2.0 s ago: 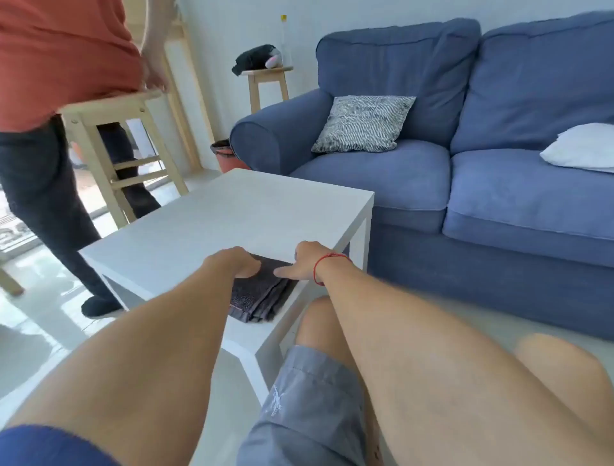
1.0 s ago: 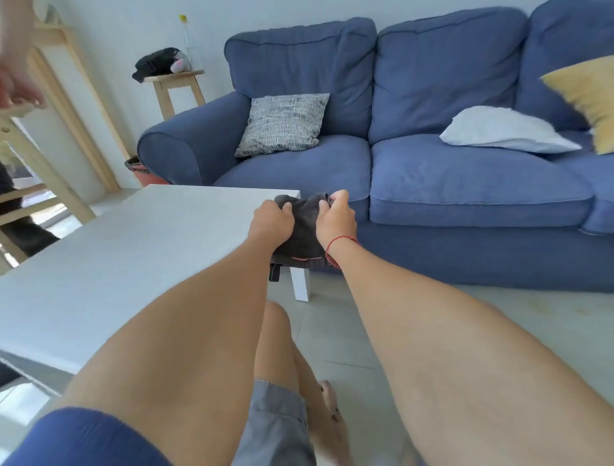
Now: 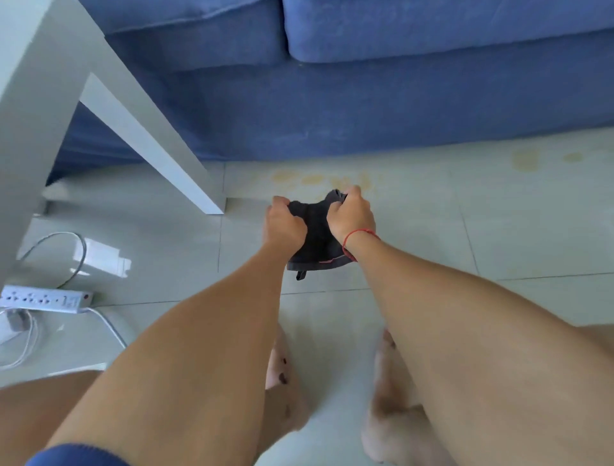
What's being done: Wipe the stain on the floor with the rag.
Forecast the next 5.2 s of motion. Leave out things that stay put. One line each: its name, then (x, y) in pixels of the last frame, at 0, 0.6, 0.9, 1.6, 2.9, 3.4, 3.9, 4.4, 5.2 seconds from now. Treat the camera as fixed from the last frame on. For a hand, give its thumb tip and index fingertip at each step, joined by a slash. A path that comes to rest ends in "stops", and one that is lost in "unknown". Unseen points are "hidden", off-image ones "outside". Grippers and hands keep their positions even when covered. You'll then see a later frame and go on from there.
dark gray folded rag: (317, 234) (332, 238) (332, 235) (313, 230) (317, 213) (336, 207) (312, 215) (320, 190) (316, 197)
left hand: (292, 218)/(286, 202) (280, 217)/(264, 211) (272, 214)/(246, 203) (262, 220)/(245, 207) (257, 205)/(242, 193) (257, 206)/(242, 193) (256, 206)/(242, 192) (255, 206)/(242, 192) (237, 223)/(213, 218)
right hand: (341, 201)/(346, 197) (314, 243)/(322, 222) (310, 237)/(315, 217) (290, 235)/(290, 218) (295, 211)/(300, 195) (317, 206)/(318, 190) (295, 223)/(292, 211) (299, 190)/(299, 175) (292, 201)/(295, 182)

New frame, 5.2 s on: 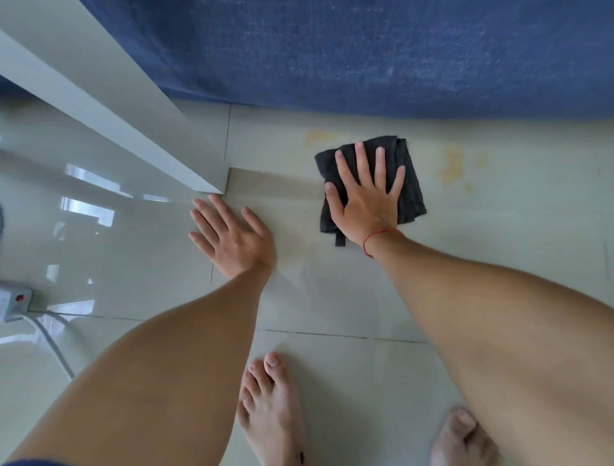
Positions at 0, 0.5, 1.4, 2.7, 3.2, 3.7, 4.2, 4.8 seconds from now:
dark gray folded rag: (370, 184) (329, 214) (370, 200) (295, 199) (406, 197) (383, 198) (446, 179) (467, 195)
left hand: (242, 211)/(207, 198) (241, 212)/(207, 197) (241, 212)/(208, 197) (229, 219)/(208, 196) (309, 184)/(296, 157) (317, 175)/(308, 149) (356, 172)/(338, 143) (355, 171)/(341, 143)
right hand: (332, 185)/(340, 154) (301, 232)/(293, 206) (344, 208)/(338, 181) (262, 221)/(253, 197) (370, 203)/(380, 168) (354, 209)/(350, 178) (410, 167)/(419, 141) (435, 185)/(445, 157)

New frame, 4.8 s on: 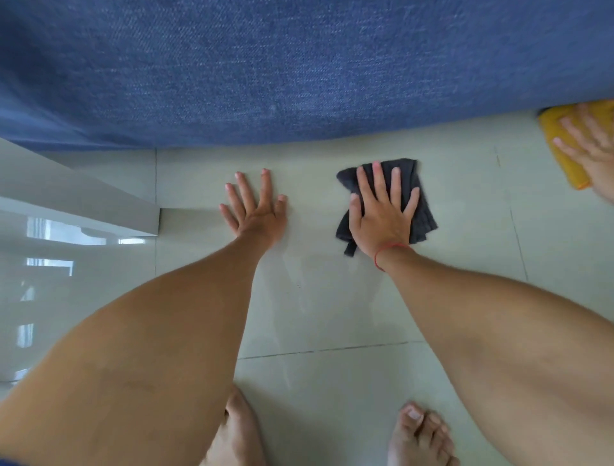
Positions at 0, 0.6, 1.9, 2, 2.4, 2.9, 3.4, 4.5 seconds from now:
dark gray folded rag: (387, 202) (331, 203) (415, 196) (407, 184) (352, 211) (406, 173) (319, 227) (345, 239)
left hand: (281, 195)/(265, 170) (275, 197)/(261, 168) (292, 189)/(275, 162) (293, 189)/(275, 161) (293, 188)/(276, 161) (292, 190)/(277, 163) (222, 208)/(209, 183) (211, 250)/(191, 225)
right hand: (356, 197)/(362, 169) (301, 215)/(296, 190) (388, 186)/(396, 162) (379, 171)/(389, 148) (328, 219)/(325, 194) (375, 160)/(386, 136) (296, 240)/(288, 217) (313, 237)/(316, 211)

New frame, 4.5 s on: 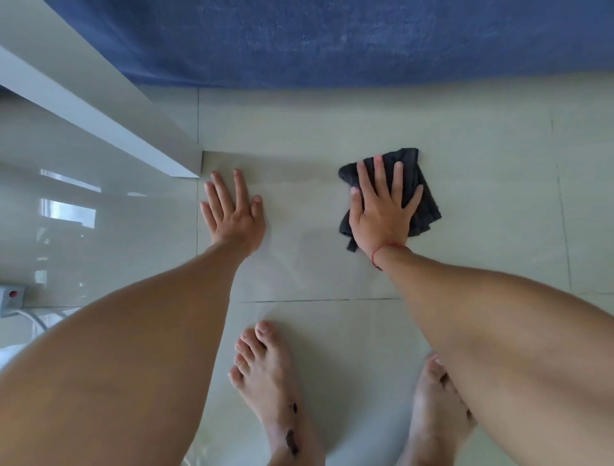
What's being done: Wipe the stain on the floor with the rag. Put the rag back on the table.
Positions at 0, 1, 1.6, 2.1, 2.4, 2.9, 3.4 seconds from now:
dark gray folded rag: (389, 195) (345, 151) (329, 163) (335, 209) (347, 171) hidden hidden
left hand: (253, 197)/(234, 170) (250, 170)/(234, 142) (320, 151)/(293, 149) (324, 194)/(300, 192) (339, 142)/(312, 145) unknown
right hand: (357, 191)/(361, 166) (312, 146)/(318, 120) (338, 150)/(366, 147) (345, 199)/(355, 198) (378, 147)/(382, 149) unknown

